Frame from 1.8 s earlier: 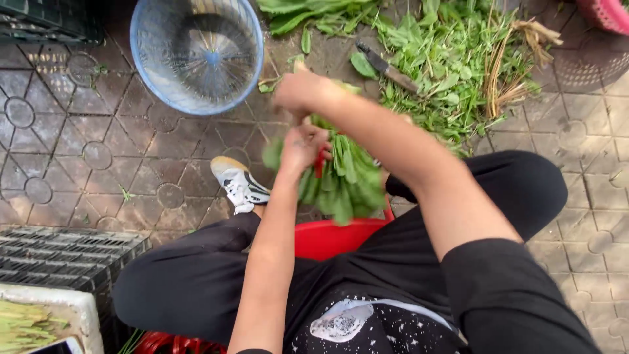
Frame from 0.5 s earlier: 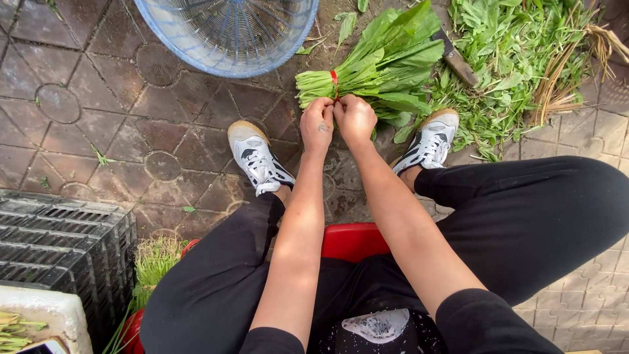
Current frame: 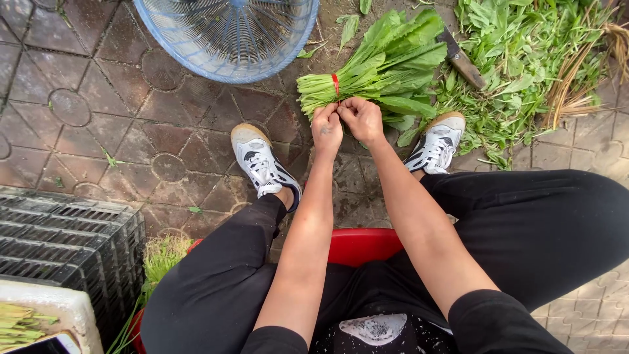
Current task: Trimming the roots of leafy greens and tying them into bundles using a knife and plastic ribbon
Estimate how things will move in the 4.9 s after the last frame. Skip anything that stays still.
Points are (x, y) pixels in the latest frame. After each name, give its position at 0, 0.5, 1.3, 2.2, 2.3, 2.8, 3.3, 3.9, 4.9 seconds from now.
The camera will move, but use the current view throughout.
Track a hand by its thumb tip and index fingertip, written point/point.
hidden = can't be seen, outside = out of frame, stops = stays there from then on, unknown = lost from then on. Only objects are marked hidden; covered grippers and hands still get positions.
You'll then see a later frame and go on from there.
bundle of leafy greens with red ribbon: (374, 77) (379, 70) (374, 78) outside hidden outside outside outside outside
knife with wooden handle: (459, 58) (459, 58) (459, 58) hidden hidden hidden hidden hidden (437, 53)
left hand: (334, 110)/(338, 107) (346, 93)/(344, 98) (337, 88)/(323, 69) (338, 189)/(301, 131) (335, 183)/(303, 133) (287, 99)/(250, 32) (290, 91)/(248, 13) (258, 104)/(229, 26) (332, 106)/(323, 78)
right hand: (339, 109)/(339, 109) (347, 103)/(347, 101) (326, 132)/(332, 127) outside unknown

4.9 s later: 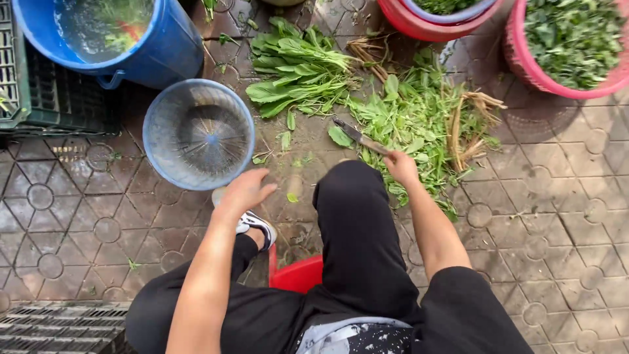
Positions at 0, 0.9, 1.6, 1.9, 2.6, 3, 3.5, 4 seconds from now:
knife with wooden handle: (362, 139) (411, 146) (390, 55) (383, 77) (368, 128) (373, 150) (348, 172) (346, 188)
loose heap of untrimmed leafy greens: (297, 90) (303, 91) (300, 113) stops
small bunch of trimmed leafy greens: hidden hidden hidden hidden hidden (305, 179) (269, 182) (293, 170)
left hand: (275, 186)/(269, 171) (308, 103)/(314, 84) (290, 177)/(283, 142) (259, 188)/(249, 153) (302, 158)/(301, 149) (320, 155)/(324, 154) (291, 155)/(296, 156) (313, 161)/(318, 162)
right hand: (383, 160)/(388, 153) (398, 163)/(404, 159) (402, 81)/(393, 75) (340, 157)/(346, 158) (341, 141)/(349, 143) (366, 144)/(361, 132) (354, 146)/(332, 141) (338, 157)/(334, 148)

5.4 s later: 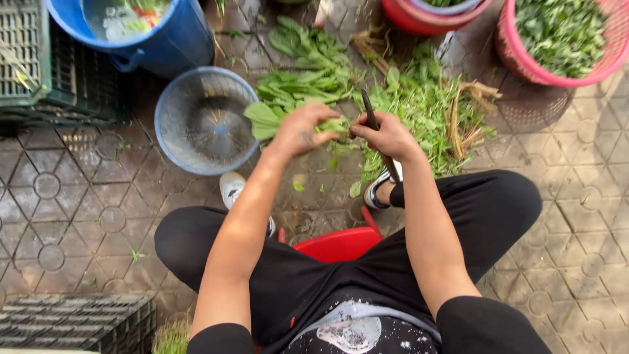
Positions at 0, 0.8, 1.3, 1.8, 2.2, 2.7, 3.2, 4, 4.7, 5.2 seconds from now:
knife with wooden handle: (378, 136) (341, 165) (351, 167) (331, 157) (330, 156) hidden hidden (364, 147) (346, 164) (343, 153)
small bunch of trimmed leafy greens: (285, 123) (278, 143) (289, 134) (304, 158) (300, 152) (274, 121) (248, 126) (275, 141) (274, 143) (286, 164)
left hand: (338, 134)/(337, 115) (315, 142)/(318, 139) (326, 138)/(330, 138) (307, 121)/(310, 120) (296, 119)/(304, 113) (271, 94)/(283, 99) (227, 88)/(240, 81) (326, 137)/(324, 135) (318, 138)/(315, 142) (320, 142)/(316, 139)
right hand: (351, 129)/(354, 126) (328, 135)/(326, 129) (342, 129)/(340, 128) (310, 143)/(312, 133) (306, 143)/(308, 137) (321, 153)/(324, 149) (340, 151)/(343, 153) (346, 128)/(347, 126) (341, 123)/(339, 119) (323, 134)/(326, 130)

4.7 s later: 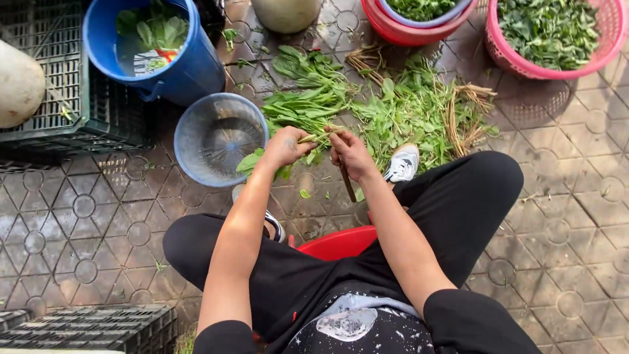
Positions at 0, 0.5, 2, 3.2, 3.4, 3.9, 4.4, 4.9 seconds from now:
knife with wooden handle: (343, 169) (339, 159) hidden hidden (367, 114) (354, 155) (347, 155) (361, 143)
small bunch of trimmed leafy greens: (275, 153) (287, 172) (227, 111) (230, 92) (249, 125) (287, 148) (292, 168) (298, 162)
left hand: (314, 147)/(313, 151) (317, 150)/(314, 148) (220, 92)/(237, 102) (246, 83)/(244, 97) (306, 101)/(302, 97) (313, 122)/(311, 124) (317, 142)/(314, 143) (320, 127)/(319, 130)
right hand: (335, 132)/(333, 128) (318, 142)/(322, 138) (369, 152)/(367, 154) (342, 102)/(345, 100) (345, 98)/(347, 98) (353, 116)/(341, 111) (363, 107)/(352, 110) (345, 123)/(346, 126)

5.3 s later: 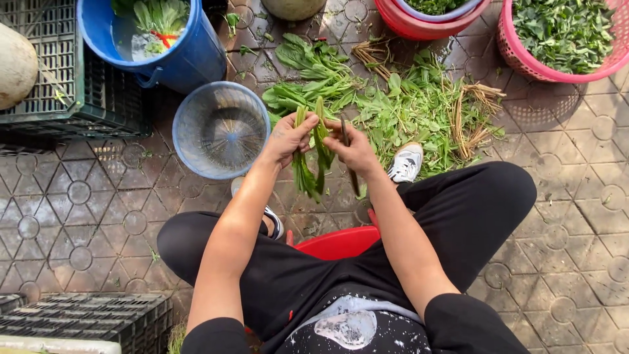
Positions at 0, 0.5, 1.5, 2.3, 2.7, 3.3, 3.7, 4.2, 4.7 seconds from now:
knife with wooden handle: (349, 155) (346, 159) (360, 140) (359, 125) (364, 130) (355, 151) (350, 163) (379, 150) (384, 148)
small bunch of trimmed leafy greens: (310, 152) (309, 149) (174, 99) (235, 132) (282, 136) (300, 126) (248, 126) (306, 154) (302, 164)
left hand: (318, 114)/(317, 116) (313, 115)/(316, 112) (138, 68)/(139, 50) (300, 113)/(299, 107) (326, 124)/(327, 116) (306, 87)/(308, 84) (299, 111)/(296, 111) (336, 125)/(335, 126) (326, 122)/(322, 123)
right hand: (321, 136)/(323, 122) (318, 143)/(317, 138) (355, 149)/(354, 149) (332, 103)/(340, 108) (355, 89)/(359, 104) (310, 173)/(320, 165) (341, 124)/(333, 131) (394, 106)/(386, 117) (364, 112)/(378, 100)

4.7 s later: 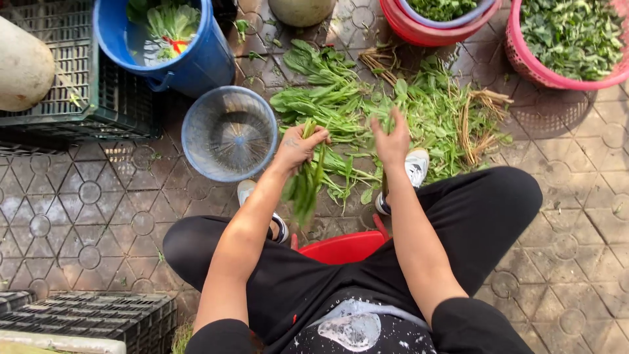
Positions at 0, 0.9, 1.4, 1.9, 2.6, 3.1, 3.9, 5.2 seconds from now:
knife with wooden handle: (386, 157) (358, 162) (358, 155) (357, 148) (371, 146) (357, 163) (344, 161) (370, 127)
small bunch of trimmed leafy greens: (305, 172) (292, 135) (204, 108) (237, 102) (298, 155) (286, 151) (309, 163) (255, 120)
left hand: (328, 131)/(325, 132) (292, 110)/(300, 113) (178, 83)/(195, 106) (276, 72)/(256, 100) (330, 143)/(329, 141) (330, 146)/(329, 143) (310, 131)/(315, 129) (310, 105)/(304, 112)
right hand: (367, 122)/(381, 110) (331, 128)/(330, 120) (342, 211)/(358, 210) (345, 159)/(350, 163) (359, 120)/(351, 129) (367, 119)/(358, 118) (317, 147)/(319, 139) (362, 147)/(360, 142)

